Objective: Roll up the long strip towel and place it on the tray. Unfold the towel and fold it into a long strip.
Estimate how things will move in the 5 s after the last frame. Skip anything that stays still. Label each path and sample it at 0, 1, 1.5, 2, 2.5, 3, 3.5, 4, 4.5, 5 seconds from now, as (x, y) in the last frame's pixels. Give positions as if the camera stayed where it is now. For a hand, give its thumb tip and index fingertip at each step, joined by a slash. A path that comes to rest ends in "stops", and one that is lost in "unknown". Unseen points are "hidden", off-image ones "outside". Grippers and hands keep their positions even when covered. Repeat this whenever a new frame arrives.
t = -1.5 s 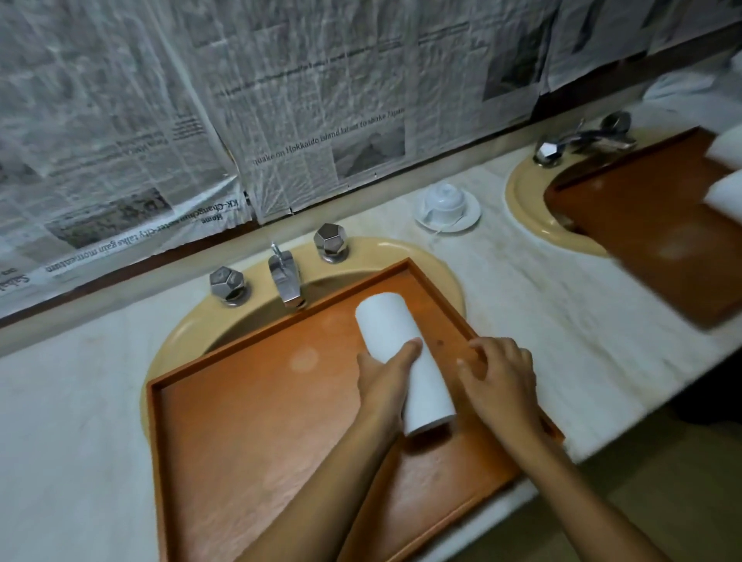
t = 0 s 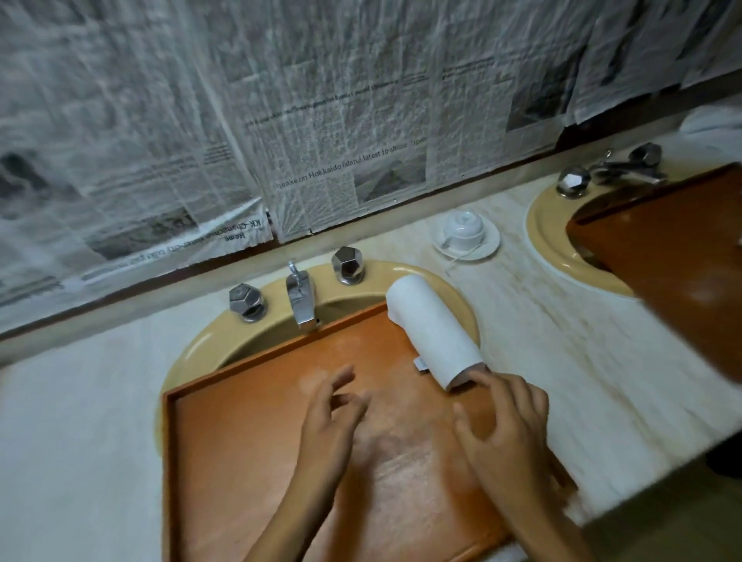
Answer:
left hand: (363, 390)/(355, 363) outside outside outside outside outside outside outside outside outside
right hand: (462, 406)/(468, 378) outside outside outside outside outside outside outside/(138, 549) (64, 550)/(89, 545) (75, 467)/(84, 470)

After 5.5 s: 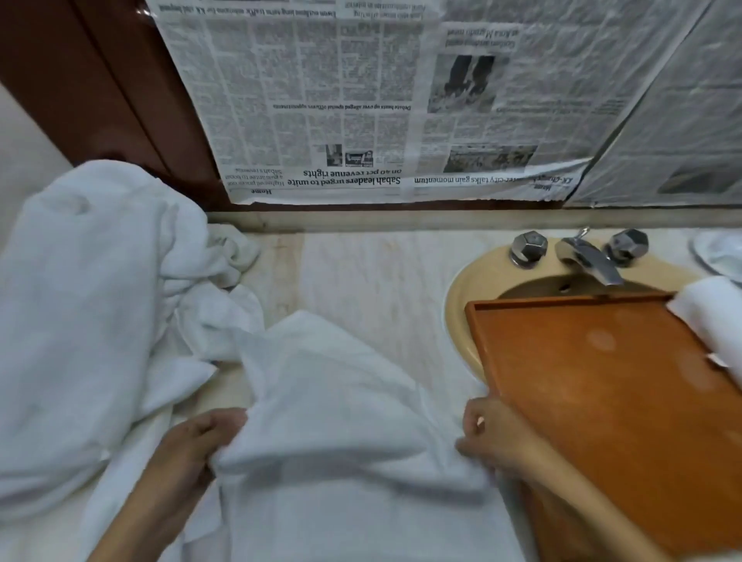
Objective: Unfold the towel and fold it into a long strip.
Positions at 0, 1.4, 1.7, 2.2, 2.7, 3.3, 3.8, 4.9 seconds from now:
white hand towel: (354, 458) (353, 507) (352, 526) (352, 459) (358, 382) (353, 425) (347, 389) (355, 361)
left hand: (246, 426)/(254, 421) (270, 467)/(293, 437) (243, 446)/(295, 439) (201, 359)/(219, 361) (327, 364)/(311, 345) (337, 468)/(327, 431) (312, 352)/(297, 329) (319, 371)/(307, 345)
right hand: (458, 442)/(470, 439) (422, 463)/(405, 429) (396, 482)/(387, 467) (472, 356)/(485, 330) (404, 367)/(399, 349) (418, 418)/(421, 397) (373, 307)/(388, 284) (388, 360)/(399, 327)

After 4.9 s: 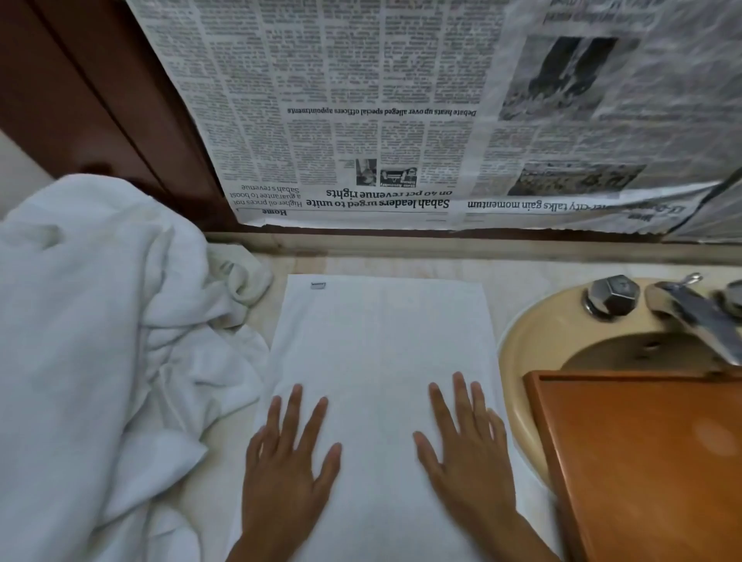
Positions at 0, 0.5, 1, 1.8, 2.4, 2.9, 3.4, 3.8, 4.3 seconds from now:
white hand towel: (380, 429) (382, 424) (380, 448) (384, 469) (384, 431) (382, 444) (382, 444) (383, 451) (382, 463)
left hand: (335, 447)/(322, 404) (342, 427)/(327, 386) (328, 446)/(317, 400) outside/(292, 522) (338, 445)/(317, 396) outside outside outside outside
right hand: (422, 435)/(437, 388) (421, 415)/(437, 370) (430, 439)/(448, 392) outside/(490, 517) (442, 449)/(461, 403) outside/(510, 555) outside outside outside

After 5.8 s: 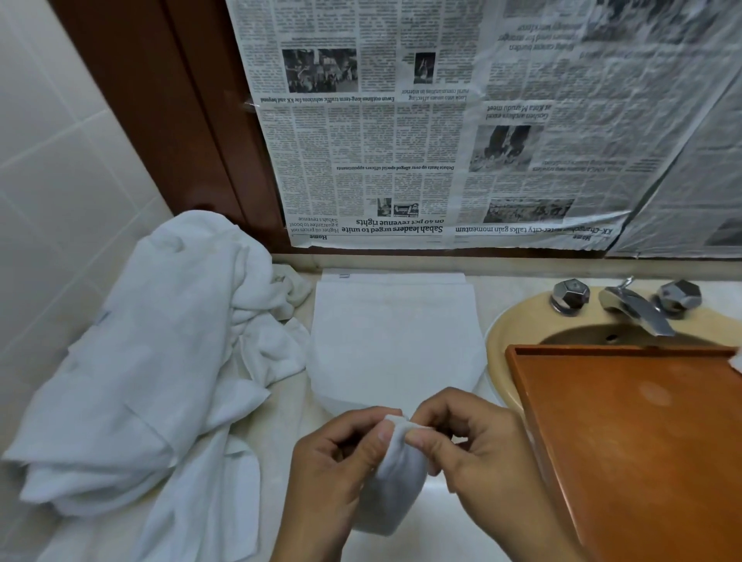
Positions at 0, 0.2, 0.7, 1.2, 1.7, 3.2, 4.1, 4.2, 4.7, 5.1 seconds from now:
white hand towel: (394, 371) (393, 373) (393, 375) (394, 381) (393, 380) (394, 428) (404, 463) (418, 460) (422, 477) (396, 482)
left hand: (403, 431)/(403, 414) (397, 430)/(403, 413) (390, 444)/(404, 447) (413, 485)/(400, 449) (387, 469)/(392, 450) (236, 378)/(223, 386) (266, 287)/(273, 305) (273, 281)/(284, 296) (328, 266)/(321, 280) (359, 303)/(352, 304)
right hand: (405, 439)/(408, 434) (401, 444)/(409, 441) (393, 450)/(408, 458) (397, 458)/(405, 460) (383, 469)/(389, 482) (437, 467)/(467, 479) (492, 558)/outside (513, 526)/(519, 554) outside (487, 551)/outside

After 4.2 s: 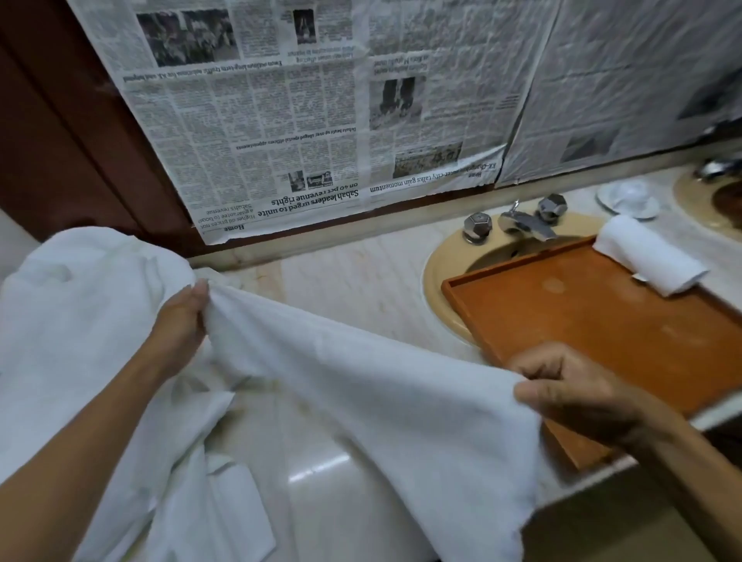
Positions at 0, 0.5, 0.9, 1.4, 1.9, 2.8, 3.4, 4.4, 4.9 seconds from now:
white hand towel: (400, 400) (407, 411) (384, 430) (384, 391) (373, 387) (380, 392) (375, 400) (378, 400) (386, 390)
left hand: (205, 279)/(223, 292) (260, 251)/(258, 267) (300, 283)/(291, 286) (351, 302)/(339, 290) (346, 293)/(334, 276) (363, 345)/(353, 323) (357, 342)/(347, 317) (356, 330)/(345, 307) (356, 326)/(343, 303)
right hand: (503, 395)/(508, 421) (540, 436)/(548, 464) (478, 441)/(496, 459) (472, 409)/(475, 417) (441, 394)/(460, 416) (442, 423)/(474, 430) (463, 458)/(493, 474) (496, 541)/(513, 554) (552, 535)/(553, 556)

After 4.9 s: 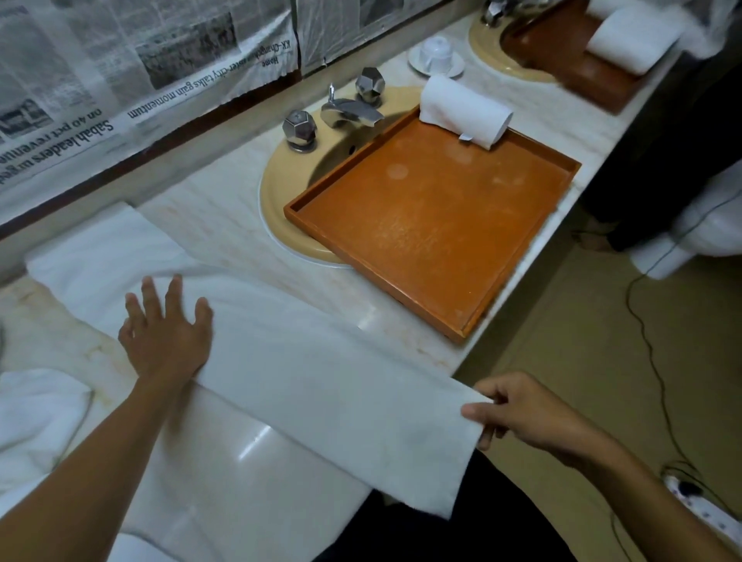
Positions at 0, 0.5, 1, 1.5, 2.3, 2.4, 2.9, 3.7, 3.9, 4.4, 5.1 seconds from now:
white hand towel: (272, 353) (257, 347) (257, 347) (257, 347) (254, 356) (254, 359) (248, 367) (246, 364) (221, 365) (160, 293) (160, 293)
left hand: (200, 304)/(173, 283) (201, 304)/(173, 283) (201, 305)/(173, 284) (202, 307)/(174, 285) (202, 305)/(173, 284) (201, 305)/(173, 284) (201, 306)/(174, 285) (220, 331)/(193, 309) (231, 349)/(204, 328) (157, 270)/(127, 254) (193, 236)/(170, 218)
right hand: (460, 408)/(466, 424) (481, 411)/(496, 426) (349, 399)/(356, 353) (327, 392)/(331, 354) (342, 360)/(360, 343) (349, 356)/(365, 348) (368, 412)/(390, 411) (356, 371)/(366, 367) (297, 364)/(303, 342) (296, 365)/(294, 325) (323, 368)/(325, 323)

